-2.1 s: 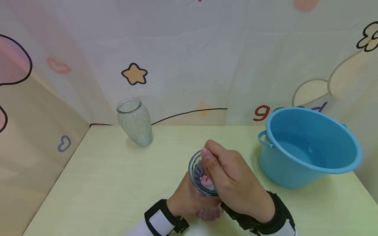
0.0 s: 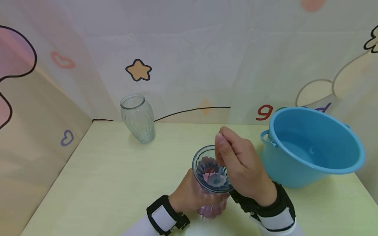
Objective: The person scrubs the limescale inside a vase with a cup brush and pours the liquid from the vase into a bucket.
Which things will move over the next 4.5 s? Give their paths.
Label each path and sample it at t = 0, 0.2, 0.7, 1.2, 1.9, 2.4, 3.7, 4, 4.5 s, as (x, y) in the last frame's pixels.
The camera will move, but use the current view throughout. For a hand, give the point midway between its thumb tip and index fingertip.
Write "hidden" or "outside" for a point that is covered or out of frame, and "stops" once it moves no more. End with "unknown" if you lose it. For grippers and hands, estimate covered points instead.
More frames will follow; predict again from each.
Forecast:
blue cup brush with white sponge head: (220, 174) (219, 174) (214, 183) (216, 179) (218, 173) (222, 180) (217, 179) (215, 170) hidden
right hand: (217, 146) (215, 147) (206, 158) (204, 160) (204, 158) (223, 166) (213, 163) (207, 167) (205, 170)

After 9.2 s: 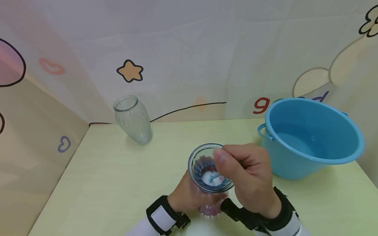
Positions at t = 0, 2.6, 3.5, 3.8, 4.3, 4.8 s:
blue cup brush with white sponge head: (217, 176) hidden (210, 182) (214, 181) (218, 176) (217, 180)

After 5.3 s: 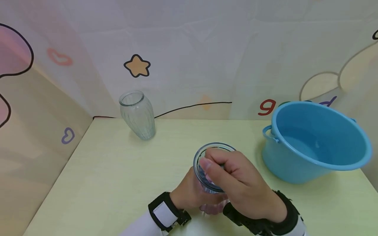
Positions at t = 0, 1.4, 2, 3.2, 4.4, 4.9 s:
blue cup brush with white sponge head: hidden (222, 177) hidden (234, 171) hidden hidden
right hand: (210, 169) (235, 155) (214, 167) (267, 159) (212, 167) (212, 165)

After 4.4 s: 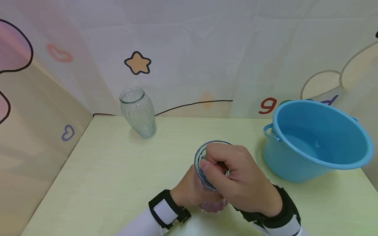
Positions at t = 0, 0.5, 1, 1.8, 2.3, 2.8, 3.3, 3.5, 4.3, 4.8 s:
right hand: (213, 166) (212, 163) (226, 160) (235, 155) (216, 156) (206, 164) (209, 163) (215, 160) (225, 156) (212, 155)

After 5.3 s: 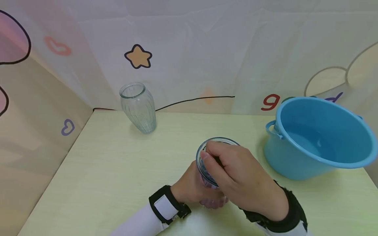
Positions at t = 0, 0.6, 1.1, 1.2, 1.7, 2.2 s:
blue cup brush with white sponge head: (219, 170) (219, 165) (224, 165) (224, 164) (230, 164) hidden
right hand: (208, 159) (209, 154) (221, 144) (228, 144) (256, 146) unknown

